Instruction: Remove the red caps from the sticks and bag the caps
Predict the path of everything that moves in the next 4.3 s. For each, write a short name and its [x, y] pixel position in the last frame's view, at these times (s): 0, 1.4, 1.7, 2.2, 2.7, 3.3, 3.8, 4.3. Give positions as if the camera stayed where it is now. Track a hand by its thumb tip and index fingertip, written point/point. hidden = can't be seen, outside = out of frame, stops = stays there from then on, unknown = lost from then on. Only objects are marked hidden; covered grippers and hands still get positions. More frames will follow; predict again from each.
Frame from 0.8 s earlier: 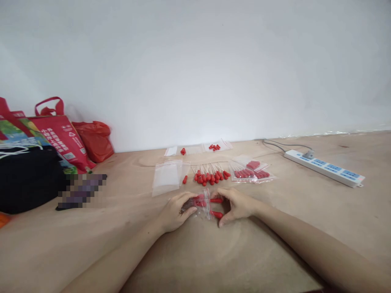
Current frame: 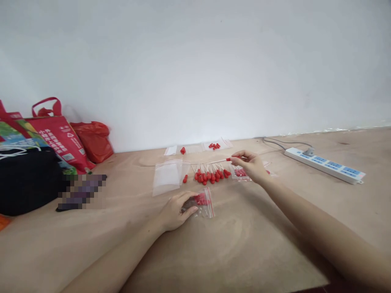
bunch of red-capped sticks: [225, 160] [191, 176] stops
bunch of red-capped sticks: hidden [203, 198] [204, 199] [210, 196] [233, 156] [213, 172] stops
red-capped stick: hidden hidden hidden hidden [201, 204] [201, 204] [201, 204] [214, 192]
left hand: [196, 207]/[200, 196] [197, 208]/[199, 195] [197, 209]/[199, 196] [196, 210]/[199, 196] [196, 210]/[198, 197] [196, 211]/[198, 197] [197, 211]/[199, 197] [196, 216]/[200, 197]
right hand: [230, 161]/[232, 159] [205, 206]/[208, 204] [208, 208]/[213, 202] [217, 199]/[218, 196] [239, 158]/[240, 155] [215, 173]/[209, 173] [212, 201]/[211, 201] [220, 188]/[222, 188]

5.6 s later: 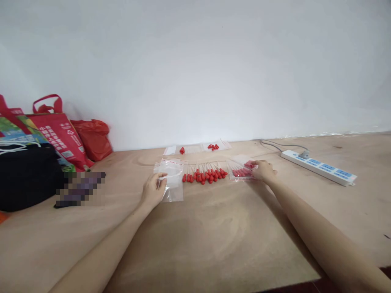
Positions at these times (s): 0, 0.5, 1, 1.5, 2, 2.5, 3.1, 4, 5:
clear zip bag: [171, 182] [168, 175] stops
clear zip bag: [244, 163] [245, 163] [243, 163] [240, 160] [198, 211] [199, 220] [197, 221] [194, 219] [199, 206]
left hand: [166, 179]/[167, 175] [166, 179]/[163, 177] [169, 183]/[169, 177] [175, 186]/[175, 179] [176, 184]/[178, 179] [204, 195]/[212, 192] [204, 195]/[207, 201] [204, 198]/[206, 206] [197, 214]/[202, 194]
right hand: [255, 171]/[250, 165] [254, 167]/[252, 166] [248, 166]/[252, 162] [250, 152]/[250, 149] [209, 194]/[211, 192] [209, 202]/[217, 191] [208, 201]/[211, 195] [212, 203]/[211, 208] [212, 204]/[215, 206]

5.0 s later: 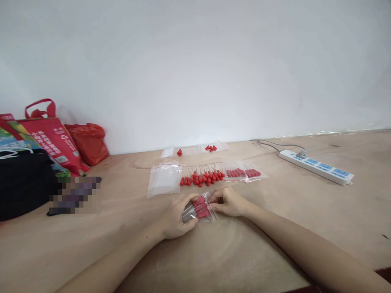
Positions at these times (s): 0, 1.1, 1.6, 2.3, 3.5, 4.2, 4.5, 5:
bunch of red-capped sticks: [198, 211] [200, 208] [203, 207] [225, 184] [197, 172] hidden hidden hidden
bunch of red-capped sticks: hidden hidden hidden [198, 203] [198, 203] [201, 204] [206, 207] [221, 193]
left hand: [194, 219]/[199, 198] [195, 215]/[198, 201] [195, 214]/[198, 203] [194, 214]/[197, 204] [192, 216]/[195, 208] [192, 211]/[199, 204] [194, 218]/[199, 203] [192, 214]/[197, 206]
right hand: [209, 208]/[213, 210] [207, 218]/[206, 204] [210, 216]/[211, 203] [230, 182]/[232, 179] [194, 177]/[195, 173] [206, 210]/[210, 204] [211, 209]/[215, 201] [227, 194]/[225, 188]

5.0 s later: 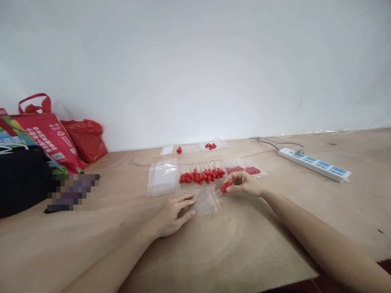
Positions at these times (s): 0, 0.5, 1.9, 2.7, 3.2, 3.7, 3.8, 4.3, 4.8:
clear zip bag: [199, 203] [192, 206] [164, 180] stops
clear zip bag: [234, 168] [234, 168] [234, 168] [235, 169] [241, 163] [212, 197] [205, 211] [204, 213] [195, 215]
bunch of red-capped sticks: [222, 190] [211, 161] [194, 172] hidden hidden hidden hidden hidden hidden
left hand: [193, 211]/[197, 203] [185, 204]/[184, 193] [166, 190]/[165, 183] [170, 189]/[169, 184] [171, 190]/[172, 184] [166, 181]/[167, 175] [170, 183]/[172, 176] [198, 222]/[200, 201] [199, 205]/[206, 199]
right hand: [228, 191]/[226, 185] [218, 161]/[215, 157] [190, 177]/[196, 174] [235, 174]/[238, 170] [247, 158]/[248, 156] [219, 179]/[222, 174] [209, 188]/[212, 183] [222, 210]/[219, 189] [207, 209]/[212, 187]

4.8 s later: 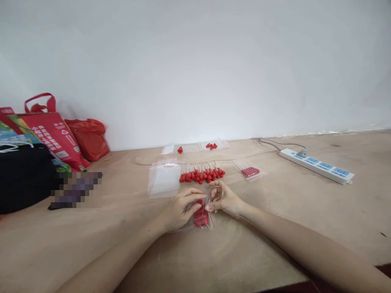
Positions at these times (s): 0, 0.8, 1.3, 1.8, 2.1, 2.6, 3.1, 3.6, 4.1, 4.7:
clear zip bag: [194, 213] [185, 218] [186, 221] [187, 223] [192, 220] [195, 213] [196, 206] stops
bunch of red-capped sticks: hidden hidden hidden hidden hidden hidden hidden [204, 208] [229, 190] [234, 166]
left hand: [199, 204]/[206, 198] [201, 196]/[202, 202] [203, 199]/[205, 203] [200, 197]/[200, 207] [198, 201]/[202, 199] [196, 224]/[201, 197] [197, 217]/[201, 194] [199, 220]/[202, 198] stops
right hand: [206, 208]/[212, 186] [208, 204]/[209, 202] [210, 202]/[209, 207] [211, 204]/[213, 210] [216, 207]/[213, 210] [208, 204]/[206, 208] unknown

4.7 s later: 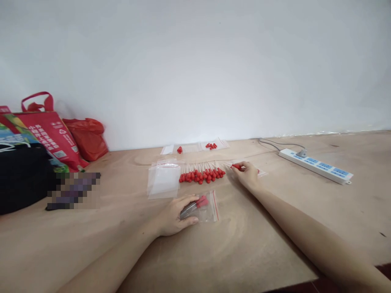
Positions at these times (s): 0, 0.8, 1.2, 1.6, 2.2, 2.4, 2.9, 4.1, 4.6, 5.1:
clear zip bag: [198, 208] [197, 208] [197, 208] [197, 208] [199, 209] [200, 209] [201, 209] [164, 180] [163, 182] [163, 178]
bunch of red-capped sticks: [233, 167] [227, 172] [228, 172] [226, 173] [226, 173] [226, 173] [226, 173] hidden hidden hidden
bunch of red-capped sticks: [197, 203] [197, 203] [197, 203] [198, 204] [204, 210] [209, 208] [224, 197] [226, 172] stops
left hand: [197, 220]/[199, 199] [197, 220]/[200, 199] [197, 220]/[200, 199] [197, 222]/[201, 199] [196, 217]/[201, 198] [196, 222]/[201, 199] [196, 223]/[201, 203] [159, 182]/[158, 177] [171, 189]/[168, 180] [168, 184]/[167, 181]
right hand: [233, 167]/[235, 168] [226, 170]/[225, 169] [226, 175]/[227, 175] [205, 208]/[206, 203] [211, 218]/[215, 207] [214, 214]/[216, 204] [231, 201]/[229, 194] [227, 175]/[221, 171] [242, 163]/[245, 160] [250, 170]/[257, 173]

